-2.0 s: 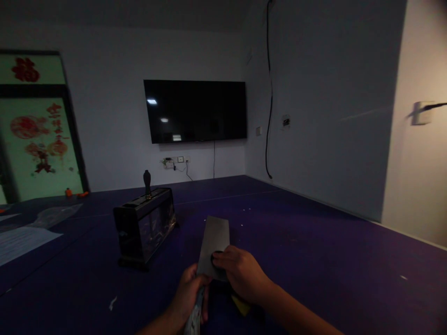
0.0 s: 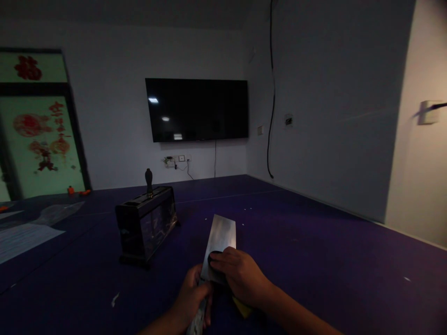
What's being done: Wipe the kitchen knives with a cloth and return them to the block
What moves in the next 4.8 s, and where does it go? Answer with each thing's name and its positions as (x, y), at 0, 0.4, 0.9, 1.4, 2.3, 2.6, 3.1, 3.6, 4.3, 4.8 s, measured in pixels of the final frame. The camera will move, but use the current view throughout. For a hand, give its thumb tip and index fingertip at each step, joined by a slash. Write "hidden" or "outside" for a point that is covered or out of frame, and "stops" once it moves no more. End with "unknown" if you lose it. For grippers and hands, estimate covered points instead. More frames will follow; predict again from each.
steel cleaver with pale handle: (216, 251) (216, 252) (216, 252) (218, 250) (217, 250) (216, 259) (215, 261) (214, 256) (216, 262) (220, 262)
dark gray and yellow cloth: (226, 281) (221, 285) (221, 284) (225, 281) (222, 285) (230, 278) (230, 280) (228, 279) (238, 286) (246, 302)
left hand: (214, 283)/(214, 270) (212, 279)/(212, 267) (212, 277)/(211, 268) (215, 283)/(217, 270) (214, 281)/(214, 268) (213, 287)/(216, 269) (216, 291)/(220, 289) (216, 286)/(218, 281) (216, 291)/(216, 288) (231, 282)/(226, 286)
right hand: (224, 270)/(208, 268) (216, 285)/(203, 282) (217, 284)/(204, 282) (223, 275)/(207, 268) (215, 285)/(203, 282) (225, 264)/(209, 254) (227, 264)/(210, 256) (223, 265)/(208, 260) (224, 266)/(210, 262) (228, 270)/(216, 259)

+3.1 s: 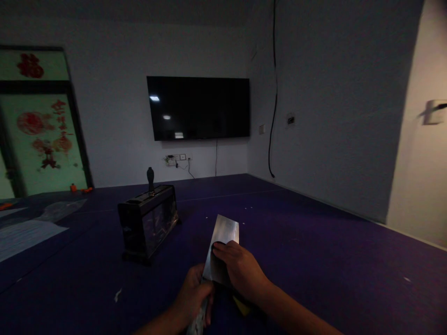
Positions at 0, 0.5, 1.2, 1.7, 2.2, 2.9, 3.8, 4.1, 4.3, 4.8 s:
dark gray and yellow cloth: (230, 277) (228, 277) (238, 284) (246, 299) (252, 293) (232, 270) (228, 276) (233, 274) (227, 275) (230, 272)
left hand: (217, 288)/(220, 287) (216, 283)/(218, 279) (217, 288)/(217, 285) (231, 280)/(227, 284) (227, 275)/(225, 277) (215, 283)/(218, 275) (214, 287)/(217, 286) (216, 292)/(219, 287) (214, 290)/(215, 291) (214, 290)/(217, 285)
right hand: (227, 262)/(211, 254) (223, 263)/(209, 258) (224, 264)/(210, 260) (228, 268)/(216, 257) (227, 265)/(216, 255) (232, 254)/(214, 247) (223, 259)/(207, 253) (228, 251)/(214, 242) (221, 262)/(207, 256) (226, 251)/(212, 243)

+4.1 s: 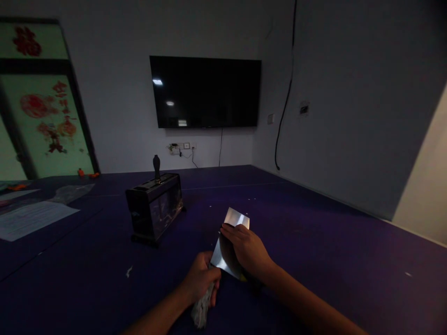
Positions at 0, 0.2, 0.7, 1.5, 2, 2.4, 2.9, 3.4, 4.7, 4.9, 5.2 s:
steel cleaver with pale handle: (222, 251) (220, 250) (221, 250) (219, 246) (219, 244) (219, 247) (217, 246) (218, 247) (220, 245) (219, 241) (221, 248)
dark gray and yellow cloth: (237, 262) (232, 262) (235, 260) (233, 260) (230, 263) (232, 258) (231, 260) (232, 262) (231, 263) (228, 263) (233, 261)
left hand: (221, 277)/(224, 272) (219, 275)/(220, 276) (219, 274)/(222, 271) (217, 271)/(221, 265) (218, 271)/(221, 268) (218, 273)/(221, 268) (218, 271)/(221, 266) (218, 273)/(220, 271) (219, 273)/(222, 270) (219, 269)/(222, 263) (220, 274)/(224, 268)
right hand: (233, 240)/(219, 231) (227, 250)/(213, 244) (232, 240)/(218, 232) (230, 245)/(216, 240) (228, 249)/(215, 247) (230, 244)/(216, 233) (231, 248)/(216, 239) (234, 250)/(218, 243) (234, 252)/(219, 243) (232, 257)/(217, 247) (233, 250)/(217, 235)

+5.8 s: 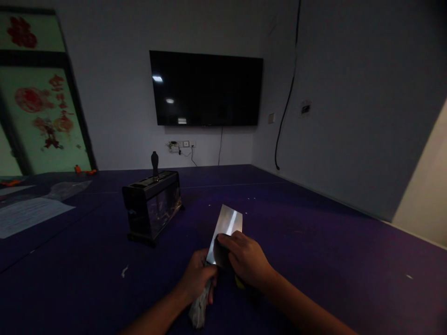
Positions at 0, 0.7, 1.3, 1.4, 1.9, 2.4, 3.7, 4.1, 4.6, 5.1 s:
left hand: (218, 274)/(221, 269) (219, 277)/(223, 271) (219, 277)/(222, 275) (218, 277)/(222, 273) (219, 271)/(222, 267) (219, 278)/(223, 273) (224, 263)/(223, 264) (221, 281)/(224, 278) stops
right hand: (234, 253)/(218, 240) (237, 246)/(222, 233) (234, 250)/(219, 238) (235, 247)/(222, 233) (231, 258)/(217, 249) (231, 248)/(219, 237) (222, 263)/(212, 260) (231, 245)/(219, 238) (227, 257)/(218, 253) (229, 251)/(217, 244)

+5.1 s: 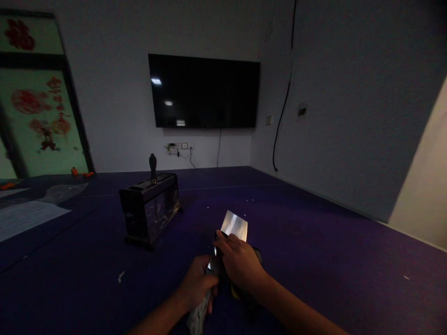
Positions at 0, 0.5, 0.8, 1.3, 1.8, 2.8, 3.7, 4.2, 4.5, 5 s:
steel cleaver with pale handle: (220, 251) (221, 242) (219, 251) (221, 245) (221, 245) (218, 255) (219, 248) (217, 242) stops
left hand: (218, 283)/(222, 279) (220, 275)/(221, 275) (219, 280)/(221, 275) (218, 275)/(220, 275) (218, 277)/(220, 274) (217, 284)/(221, 278) (216, 282)/(220, 277) (217, 272)/(219, 268) (216, 276)/(218, 272) (215, 277)/(217, 273)
right hand: (226, 254)/(214, 247) (224, 267)/(210, 260) (230, 253)/(215, 243) (222, 266)/(212, 262) (223, 263)/(214, 262) (227, 247)/(218, 241) (226, 256)/(218, 257) (223, 264)/(215, 263) (226, 253)/(218, 253) (227, 258)/(219, 256)

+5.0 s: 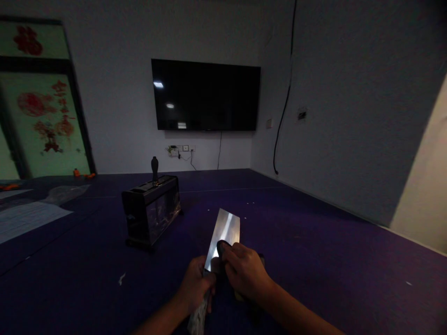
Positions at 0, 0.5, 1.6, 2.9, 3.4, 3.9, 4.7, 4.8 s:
right hand: (229, 262)/(221, 260) (231, 253)/(221, 252) (231, 248)/(224, 249) (232, 246)/(224, 242) (227, 255)/(219, 254) (225, 258)/(218, 258) (229, 251)/(222, 245) (231, 245)/(224, 239)

